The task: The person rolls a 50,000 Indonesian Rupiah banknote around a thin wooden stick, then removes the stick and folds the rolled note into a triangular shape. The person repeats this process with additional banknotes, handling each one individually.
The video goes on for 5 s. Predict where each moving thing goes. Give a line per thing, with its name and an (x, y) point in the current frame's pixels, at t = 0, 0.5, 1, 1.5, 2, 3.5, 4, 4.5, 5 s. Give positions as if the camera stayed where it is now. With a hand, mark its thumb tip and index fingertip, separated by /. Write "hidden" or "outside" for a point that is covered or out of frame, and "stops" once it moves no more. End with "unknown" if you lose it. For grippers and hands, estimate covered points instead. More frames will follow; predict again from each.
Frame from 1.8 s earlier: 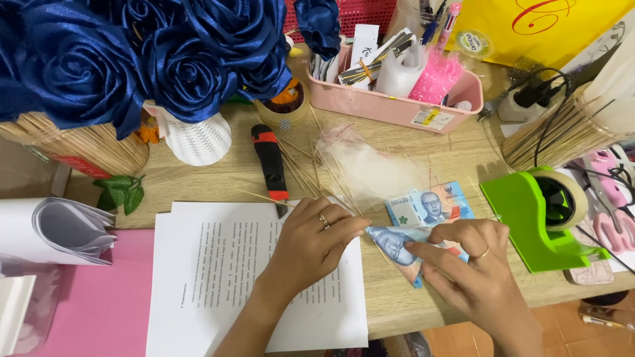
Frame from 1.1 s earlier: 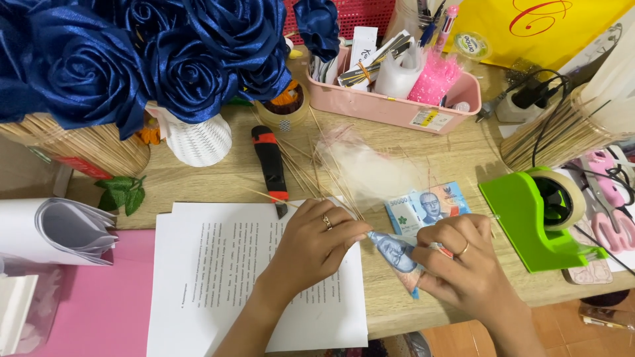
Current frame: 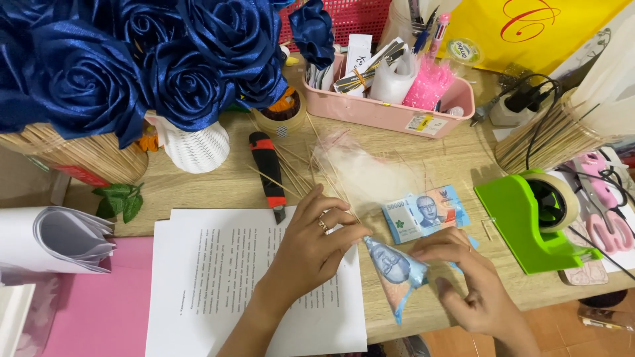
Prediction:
rolled blue banknote on a wooden stick: (395, 270) (425, 250) (415, 229) (376, 215) (376, 216) (375, 214) (376, 212) (354, 215) (362, 206)
left hand: (352, 233)/(368, 229) (374, 271)/(366, 278) (398, 271)/(398, 248) (364, 229)/(366, 246) (366, 230)/(358, 258) (363, 229)/(354, 253) (364, 228)/(354, 245) (361, 225)/(374, 224) (355, 222)/(362, 210)
right hand: (438, 277)/(415, 261) (448, 256)/(453, 255) (411, 252)/(419, 258) (381, 250)/(389, 228) (377, 238)/(380, 230) (379, 226)/(381, 234) (376, 223)/(378, 231) (377, 229)/(382, 233) (399, 223)/(392, 218)

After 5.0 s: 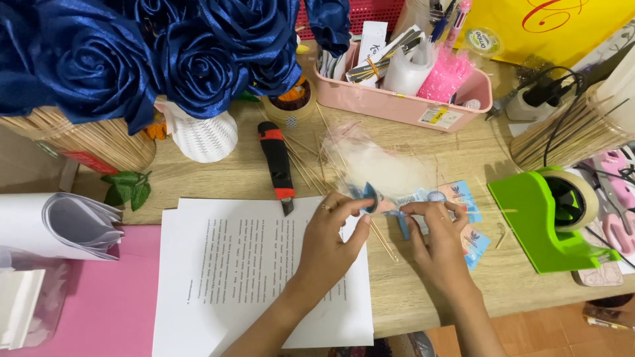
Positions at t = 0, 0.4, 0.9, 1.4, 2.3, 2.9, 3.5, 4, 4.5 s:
rolled blue banknote on a wooden stick: (373, 201) (378, 215) (379, 216) (376, 210) (375, 203) (377, 205) (381, 209) stops
left hand: (367, 218)/(374, 205) (370, 217)/(373, 217) (368, 213)/(353, 249) (365, 215)/(372, 242) (369, 217)/(342, 249) (370, 223)/(362, 247) (374, 229)/(379, 223) (369, 227)/(361, 251) (366, 224)/(360, 247)
right hand: (410, 219)/(403, 214) (415, 214)/(399, 209) (385, 234)/(389, 227) (363, 238)/(379, 226) (372, 229)/(378, 222) (382, 224)/(383, 222) (387, 220)/(389, 229) (384, 222)/(386, 231) (380, 236)/(384, 242)

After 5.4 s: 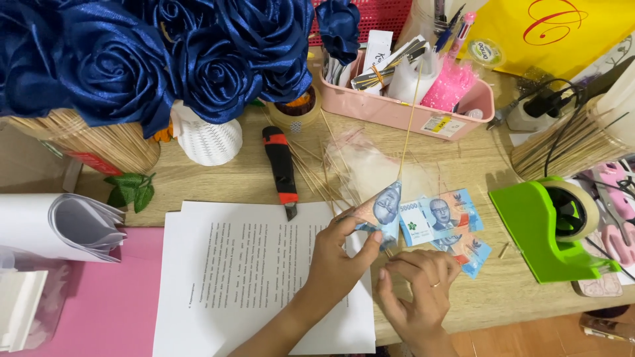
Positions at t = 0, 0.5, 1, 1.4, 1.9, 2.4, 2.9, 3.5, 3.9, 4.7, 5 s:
rolled blue banknote on a wooden stick: (383, 209) (386, 208) (387, 205) (388, 206) (387, 207) (393, 211) (393, 213) (396, 214) (397, 216) (389, 210) (390, 211)
left hand: (377, 232)/(356, 249) (378, 236)/(372, 240) (383, 235)/(385, 234) (382, 234)/(388, 223) (385, 236)/(386, 225) (388, 240)/(392, 231) (389, 242)/(393, 237) (392, 244)/(396, 235) (392, 248)/(398, 237) (384, 242)/(389, 232) (385, 242)/(392, 231)
right hand: (384, 266)/(387, 269) (392, 239)/(399, 225) (391, 235)/(400, 226) (399, 232)/(401, 228) (400, 231)/(405, 230) (405, 228)/(405, 227) (405, 233)/(410, 229) (413, 235)/(417, 228) (413, 233)/(418, 230) (404, 250)/(412, 251) (392, 241)/(399, 238)

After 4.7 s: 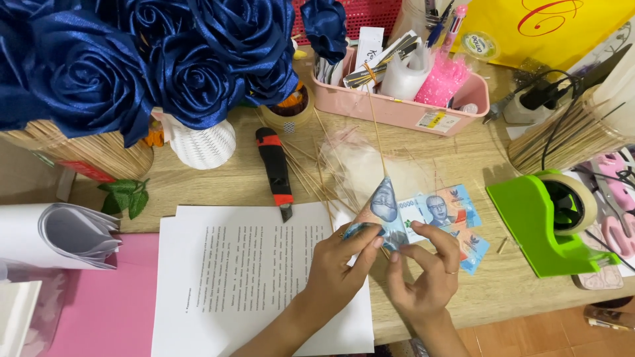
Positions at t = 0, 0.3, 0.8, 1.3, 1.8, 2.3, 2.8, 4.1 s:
rolled blue banknote on a wooden stick: (382, 209) (383, 210) (386, 209) (383, 210) (385, 213) (388, 216) stops
left hand: (377, 242)/(382, 231) (378, 242)/(386, 231) (382, 245)/(388, 227) (382, 242)/(384, 234) (382, 243)/(388, 234) (385, 244)/(390, 236) (388, 247)/(393, 243) (384, 245)/(389, 239)
right hand: (398, 249)/(406, 250) (386, 241)/(393, 238) (398, 239)/(400, 235) (396, 239)/(399, 234) (403, 239)/(404, 235) (407, 238)/(408, 235) (411, 233)/(418, 228) (399, 240)/(402, 233)

